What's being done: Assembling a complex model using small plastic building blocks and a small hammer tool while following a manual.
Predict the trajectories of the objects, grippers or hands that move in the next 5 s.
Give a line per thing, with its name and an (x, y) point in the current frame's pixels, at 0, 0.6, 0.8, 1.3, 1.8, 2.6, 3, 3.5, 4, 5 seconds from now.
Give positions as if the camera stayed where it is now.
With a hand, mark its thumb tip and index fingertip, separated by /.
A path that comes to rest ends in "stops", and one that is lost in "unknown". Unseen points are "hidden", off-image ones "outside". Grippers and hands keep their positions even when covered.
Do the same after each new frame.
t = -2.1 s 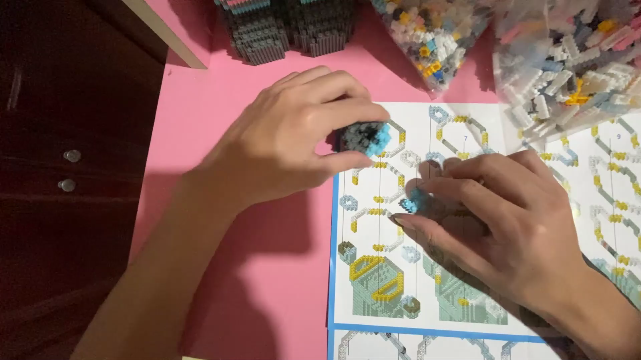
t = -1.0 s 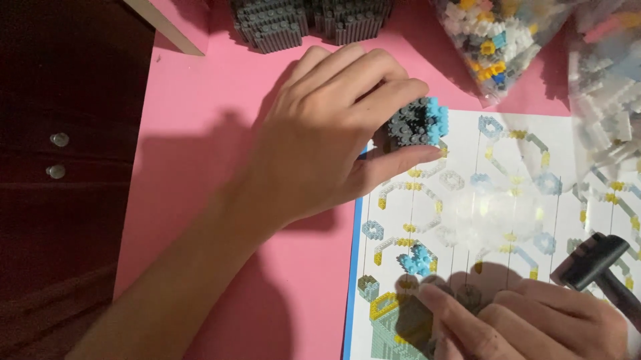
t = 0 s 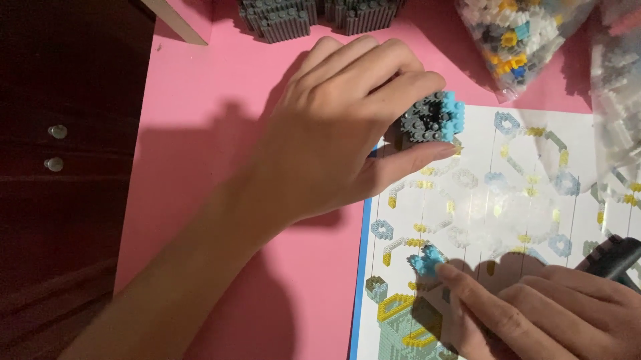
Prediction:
light blue block cluster: (428, 262) (425, 262) (427, 262) (442, 275) (568, 264) (487, 207) (489, 210) (492, 210) (489, 202) (465, 127)
left hand: (451, 157)/(431, 95) (450, 158)/(434, 92) (452, 159)/(438, 90) (475, 171)/(459, 69) (582, 335)/(591, 209) (514, 227)/(518, 224) (512, 231)/(518, 223) (518, 234)/(525, 222) (506, 220)/(519, 207) (463, 147)/(476, 121)
right hand: (476, 295)/(458, 266) (466, 288)/(453, 249) (439, 296)/(454, 235) (434, 283)/(470, 260) (567, 284)/(597, 250) outside outside outside outside (566, 213)/(587, 165)

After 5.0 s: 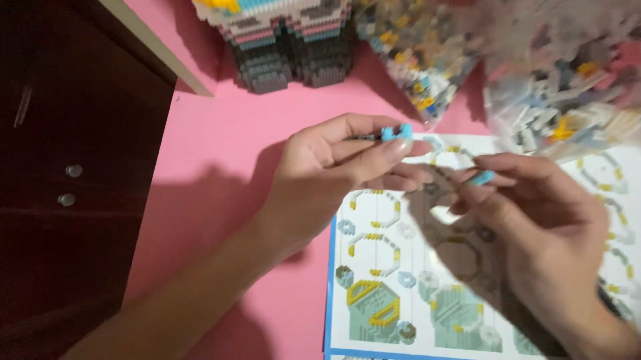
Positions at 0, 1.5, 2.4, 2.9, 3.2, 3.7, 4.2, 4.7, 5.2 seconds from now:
light blue block cluster: (397, 133) (393, 117) (411, 132) (427, 173) (424, 175) (425, 183) stops
long light blue brick: (482, 179) (472, 199) (486, 197) (462, 200) (451, 195) (450, 200) stops
left hand: (391, 144)/(404, 129) (386, 128)/(405, 127) (399, 146)/(418, 141) (418, 186)/(432, 176) (412, 188)/(427, 187) (415, 197)/(427, 201) (414, 200)/(429, 196) (408, 198)/(425, 191) (411, 196)/(429, 191)
right hand: (482, 196)/(491, 159) (463, 209)/(462, 203) (494, 209)/(486, 203) (482, 201)/(472, 186) (471, 200)/(460, 187) (467, 205)/(452, 196) stops

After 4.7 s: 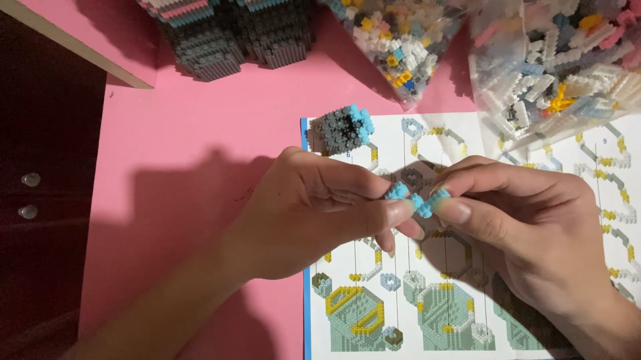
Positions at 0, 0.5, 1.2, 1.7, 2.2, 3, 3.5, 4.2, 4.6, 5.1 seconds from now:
light blue block cluster: (405, 195) (404, 195) (403, 195) (401, 197) (390, 198) (404, 206) (405, 226) (409, 214) (399, 211) (411, 210)
long light blue brick: (434, 203) (435, 204) (431, 201) (428, 193) (420, 197) (428, 212) (430, 236) (433, 231) (419, 229) hidden
light blue brick: hidden hidden hidden hidden hidden hidden hidden hidden (461, 183) (439, 195)
left hand: (383, 212)/(402, 201) (385, 212)/(406, 202) (385, 213)/(402, 199) (383, 217)/(396, 202) (401, 223)/(402, 212) (405, 235)/(407, 214) (411, 257)/(410, 226) (402, 237)/(415, 187) (399, 222)/(408, 200) (393, 196)/(414, 192)
right hand: (454, 207)/(438, 195) (457, 209)/(441, 197) (450, 204)/(435, 197) (444, 201)/(433, 191) (439, 212)/(435, 201) (611, 106)/(621, 99) (585, 28)/(616, 36) (626, 34)/outside (491, 201)/(478, 191) (460, 207)/(444, 194)

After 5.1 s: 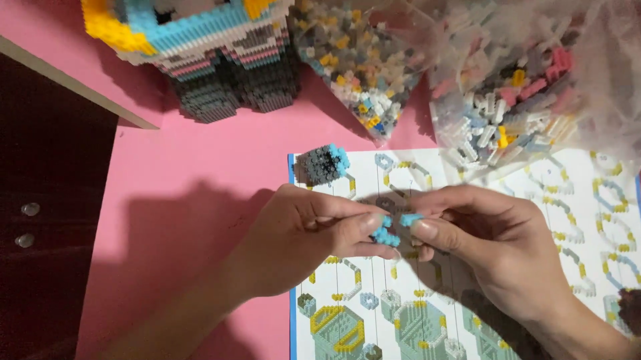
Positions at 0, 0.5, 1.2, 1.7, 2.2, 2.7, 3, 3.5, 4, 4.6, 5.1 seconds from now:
light blue block cluster: (384, 233) (379, 253) (379, 258) (376, 259) (375, 257) (378, 245) (385, 211) (387, 215) (393, 219) (358, 274) (359, 280)
light blue brick: (411, 219) (398, 230) (393, 233) (390, 236) (388, 232) (396, 234) (398, 204) hidden hidden hidden hidden
left hand: (368, 220)/(387, 217) (366, 229)/(384, 231) (368, 231)/(387, 233) (367, 233)/(384, 237) (366, 233)/(384, 237) (374, 228)/(390, 230) (366, 211)/(382, 203) (362, 234)/(379, 193) (371, 244)/(355, 223) (271, 124)/(288, 172) (286, 129)/(289, 183)
right hand: (428, 230)/(415, 219) (422, 234)/(403, 226) (418, 238)/(397, 231) (416, 240)/(396, 233) (409, 241)/(395, 233) (406, 247)/(395, 227) (414, 232)/(407, 210) (422, 226)/(411, 210) (395, 257)/(414, 195) (346, 300)/(357, 258) (346, 314)/(355, 247)

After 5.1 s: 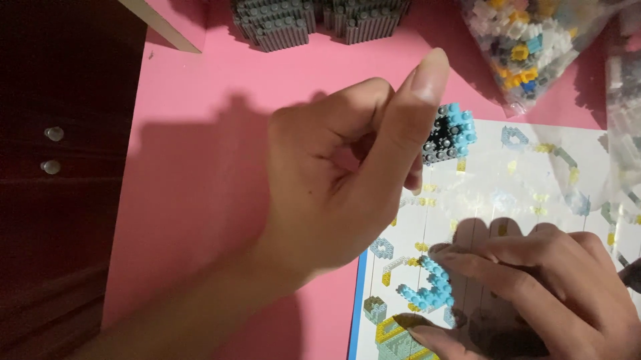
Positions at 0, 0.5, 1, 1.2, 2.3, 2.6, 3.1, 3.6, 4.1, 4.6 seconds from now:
light blue block cluster: (431, 288) (431, 288) (441, 234) (432, 203) (410, 195) (412, 206) (471, 215) (420, 167) (370, 311) (374, 327)
small light blue brick: hidden hidden hidden hidden hidden hidden hidden hidden (446, 302) (428, 293)
left hand: (434, 82)/(408, 173) (434, 123)/(425, 119) (448, 279)/(451, 243) (466, 256)/(491, 229) (454, 231)/(442, 209) (447, 252)/(451, 228) (532, 300)/(519, 281) (445, 233)/(451, 230) (378, 354)/(357, 335) (372, 341)/(348, 322)
right hand: (420, 332)/(449, 256) (433, 314)/(475, 263) outside unknown

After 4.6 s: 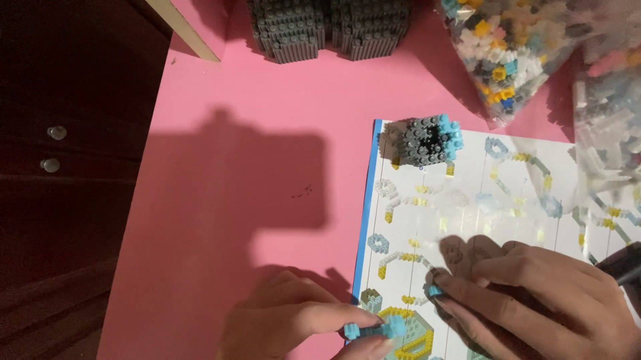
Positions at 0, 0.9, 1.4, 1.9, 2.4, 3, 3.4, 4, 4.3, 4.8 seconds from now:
light blue block cluster: (379, 328) (546, 297) (522, 286) (524, 274) (509, 270) (511, 280) (508, 285) (505, 286) stops
small light blue brick: (434, 290) (546, 239) (525, 253) (530, 248) (524, 253) (518, 266) (516, 272) (515, 275) stops
left hand: (384, 333)/(362, 314) (539, 309)/(541, 289) (510, 305)/(521, 283) (500, 292)/(508, 266) (490, 272)/(490, 258) (491, 285)/(508, 263) (488, 287)/(503, 264) (482, 295)/(494, 268) (481, 296)/(493, 273) (484, 298)/(495, 273)
right hand: (441, 305)/(442, 275) (568, 260)/(548, 230) (557, 267)/(533, 237) (559, 264)/(531, 237) (550, 266)/(524, 248) (549, 273)/(512, 258) (545, 273)/(513, 264) (544, 274)/(514, 264) stops

